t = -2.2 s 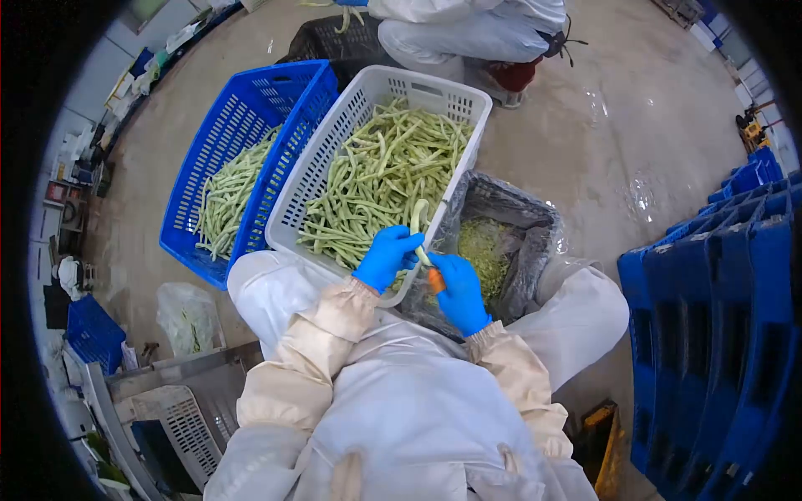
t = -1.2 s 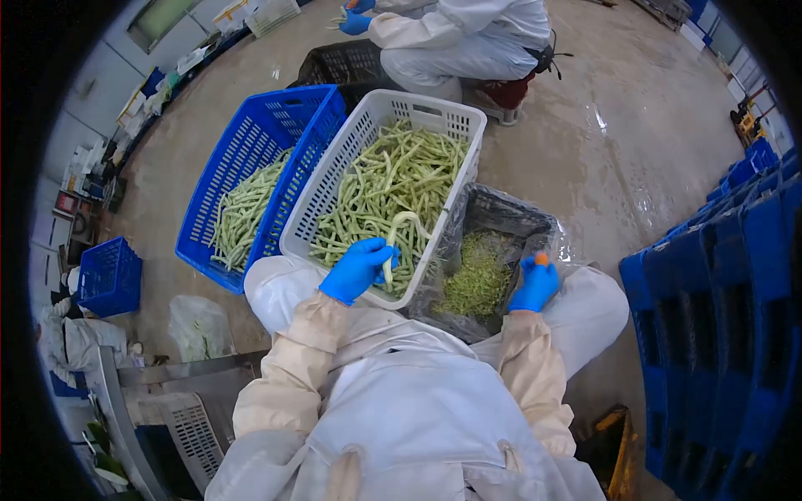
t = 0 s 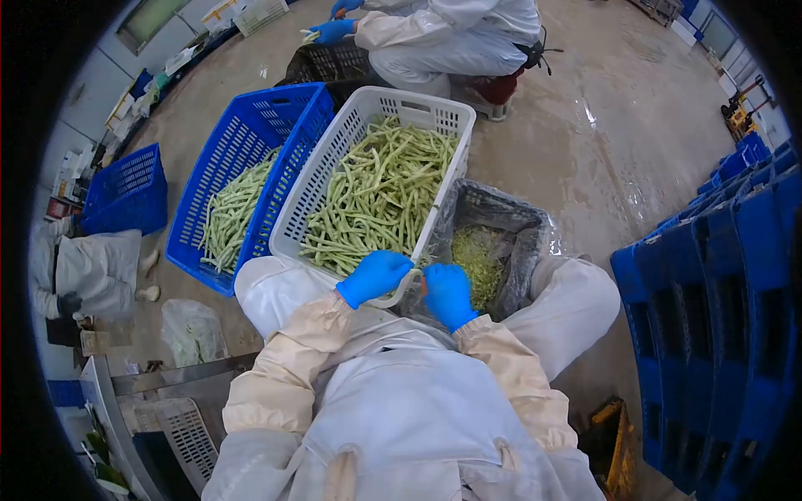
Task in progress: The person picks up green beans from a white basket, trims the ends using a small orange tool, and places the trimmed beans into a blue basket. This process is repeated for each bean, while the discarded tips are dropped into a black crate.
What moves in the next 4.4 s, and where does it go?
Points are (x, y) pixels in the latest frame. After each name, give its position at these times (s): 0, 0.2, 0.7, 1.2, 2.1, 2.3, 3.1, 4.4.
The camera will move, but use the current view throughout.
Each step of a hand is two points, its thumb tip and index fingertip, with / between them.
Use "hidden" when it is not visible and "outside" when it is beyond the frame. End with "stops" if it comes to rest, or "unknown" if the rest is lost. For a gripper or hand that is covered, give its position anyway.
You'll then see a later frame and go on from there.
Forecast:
small orange trimming tool: (424, 284) (428, 280) (439, 269) (456, 264) (434, 270) (436, 265) (430, 266) (437, 253)
hooked green bean: (409, 277) (414, 271) (350, 232) hidden hidden hidden hidden hidden
pair of green beans: hidden hidden hidden hidden hidden (353, 191) (398, 250) (397, 252)
left hand: (409, 270)/(409, 267) (403, 286)/(407, 279) (353, 243)/(359, 229) (248, 181)/(241, 170) (337, 236)/(336, 235) (344, 207)/(344, 205) (382, 263)/(379, 257) (385, 265)/(379, 256)
right hand: (428, 283)/(428, 279) (422, 289)/(422, 286) (437, 263)/(439, 256) (460, 261)/(459, 252) (434, 269)/(433, 261) (435, 263)/(432, 257) (425, 262)/(420, 253) (428, 250)/(426, 249)

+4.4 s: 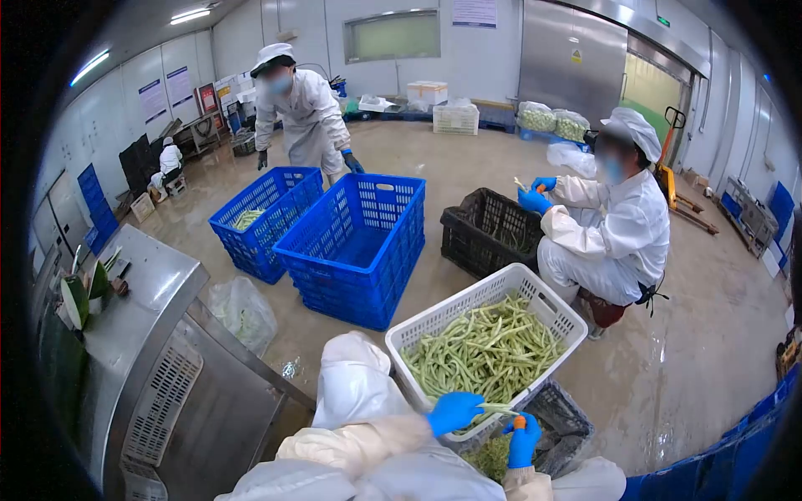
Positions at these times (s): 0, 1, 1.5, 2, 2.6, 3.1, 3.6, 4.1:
small orange trimming tool: (519, 423) (508, 441) (504, 441) (502, 443) (506, 440) (561, 440) (504, 441) (499, 441)
pair of green beans: (494, 408) (499, 387) (498, 394) (494, 393) (495, 395) (506, 406) (497, 392) (504, 394)
left hand: (482, 413)/(479, 404) (504, 375)/(508, 371) (502, 381)/(506, 378) (497, 378)/(502, 376) (497, 380)/(501, 378) (515, 405)/(518, 405) (500, 377)/(504, 375) (509, 386)/(515, 386)
right hand: (515, 418)/(512, 417) (507, 436)/(509, 424) (505, 437)/(509, 428) (503, 437)/(506, 427) (506, 438)/(510, 429) (549, 437)/(554, 434) (504, 438)/(509, 430) (503, 438)/(506, 432)

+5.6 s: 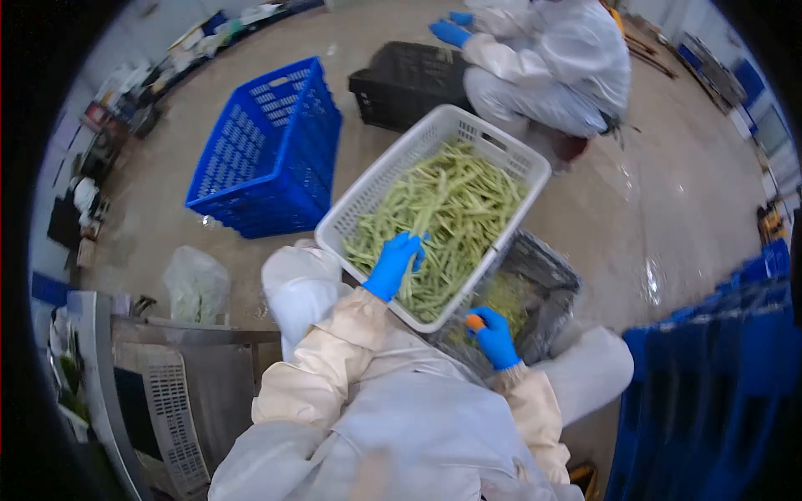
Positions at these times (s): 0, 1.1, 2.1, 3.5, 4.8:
small orange trimming tool: (474, 322) (474, 309) (473, 307) (502, 317) (476, 318)
tall stack of blue baskets: (266, 150) (275, 144) (295, 153) stops
pair of green beans: (417, 232) (284, 131) (284, 131) hidden hidden
green bean: hidden hidden hidden (476, 290) (507, 261)
left hand: (416, 238)/(425, 239) (284, 184)/(280, 179) (401, 243)/(405, 241) (456, 284)/(467, 276) (495, 269)/(497, 266)
right hand: (470, 319)/(468, 318) (471, 306)/(470, 298) (473, 305)/(472, 298) (499, 313)/(491, 311) (476, 312)/(472, 309)

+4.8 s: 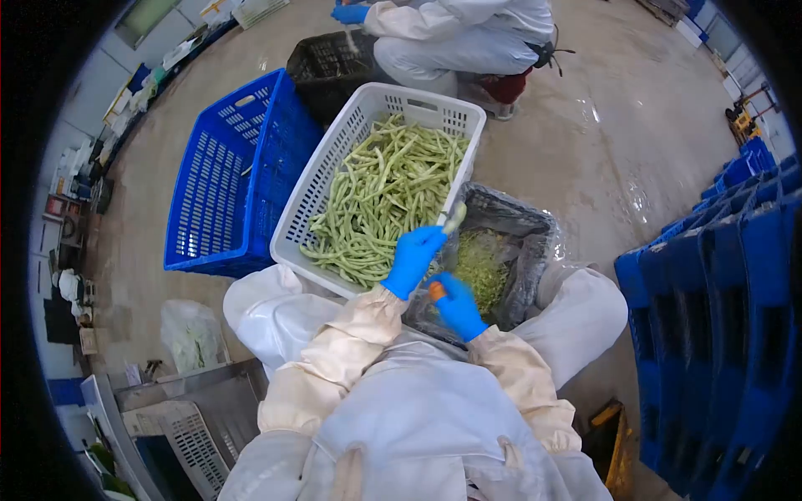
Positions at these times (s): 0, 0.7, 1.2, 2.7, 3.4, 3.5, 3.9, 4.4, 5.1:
small orange trimming tool: (436, 291) (463, 271) (457, 270) (464, 271) (456, 279) (453, 278) (429, 298) (491, 264) (458, 275)
green bean: hidden hidden hidden (417, 259) (422, 228) (421, 230) (438, 222) (217, 169) hidden
left hand: (441, 235)/(444, 231) (373, 248)/(371, 246) (379, 254)/(381, 251) (395, 264)/(400, 254) (423, 217)/(433, 211) (429, 225)/(433, 215) (437, 246)/(437, 239) (223, 186)/(215, 182) (355, 244)/(355, 242)
right hand: (434, 285)/(430, 282) (461, 268)/(464, 261) (453, 267)/(454, 262) (460, 266)/(453, 266) (450, 274)/(439, 270) (451, 276)/(439, 272) (426, 294)/(423, 289) (488, 263)/(488, 259) (455, 272)/(461, 272)

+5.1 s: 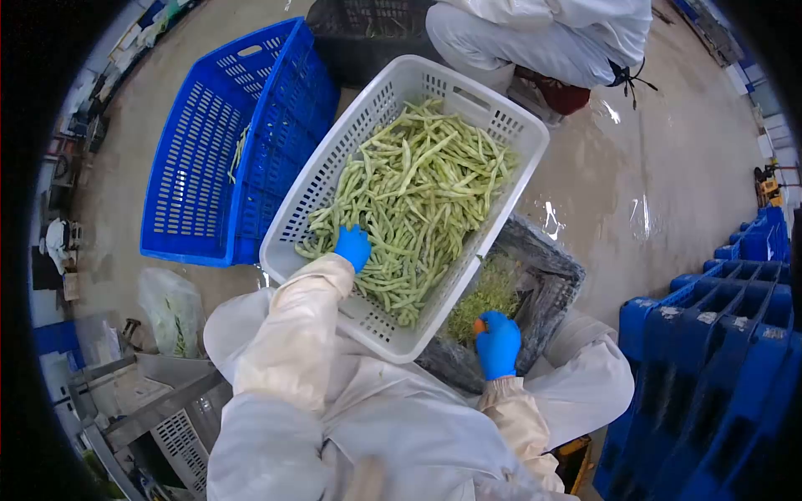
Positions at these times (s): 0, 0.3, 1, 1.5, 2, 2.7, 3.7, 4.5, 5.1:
small orange trimming tool: (479, 327) (471, 327) (446, 370) (420, 379) (476, 354) (483, 351) (466, 327) (462, 354) (470, 362)
curved green bean: hidden (389, 261) (418, 325) (435, 338) (431, 329) (444, 339) hidden hidden hidden
left hand: (361, 249)/(361, 246) (382, 234)/(390, 242) (432, 287)/(433, 301) (460, 311)/(441, 308) (441, 319)/(439, 336) (443, 338)/(444, 337) (381, 254)/(382, 250) (423, 273)/(420, 270) (420, 282)/(420, 277)
right hand: (477, 323)/(483, 324) (471, 323)/(482, 299) (447, 366)/(445, 355) (427, 374)/(426, 369) (480, 347)/(479, 332) (479, 345)/(470, 339) (466, 323)/(474, 309) (461, 348)/(465, 324) (471, 356)/(474, 342)

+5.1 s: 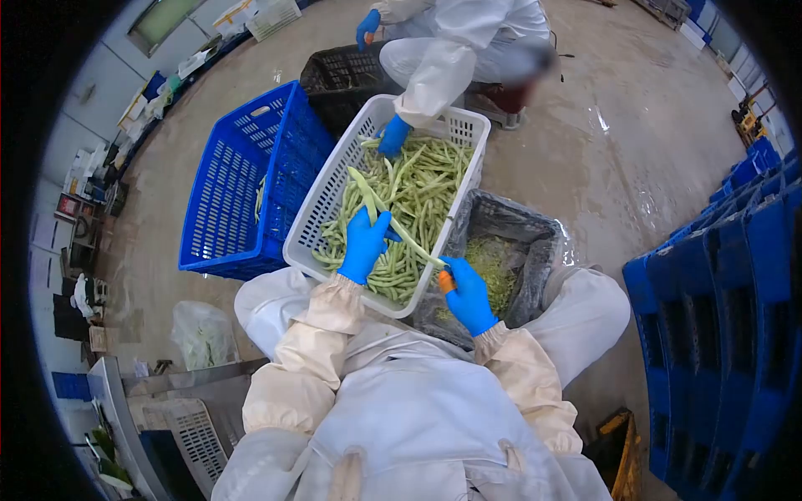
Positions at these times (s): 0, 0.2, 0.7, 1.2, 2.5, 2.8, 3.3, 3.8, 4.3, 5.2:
small orange trimming tool: (445, 282) (441, 284) (429, 294) (438, 291) (432, 296) (477, 269) (458, 273) (452, 279) (488, 269) (436, 285)
long green beans: (383, 215) (382, 217) (397, 221) (451, 241) (372, 242) (198, 168) (414, 263) (410, 270) (374, 233) (390, 242)
left hand: (388, 213)/(389, 214) (389, 215)/(388, 213) (402, 211)/(394, 205) (453, 252)/(449, 247) (387, 243)/(387, 247) (210, 171)/(200, 169) (402, 261)/(408, 264) (400, 274)/(404, 270) (363, 214)/(378, 211) (372, 224)/(381, 221)
right hand: (444, 276)/(443, 262) (442, 278)/(443, 265) (430, 293)/(429, 279) (438, 287)/(442, 284) (432, 289)/(430, 287) (475, 261)/(480, 256) (451, 271)/(448, 253) (449, 273)/(442, 268) (478, 265)/(474, 263) (434, 283)/(436, 272)

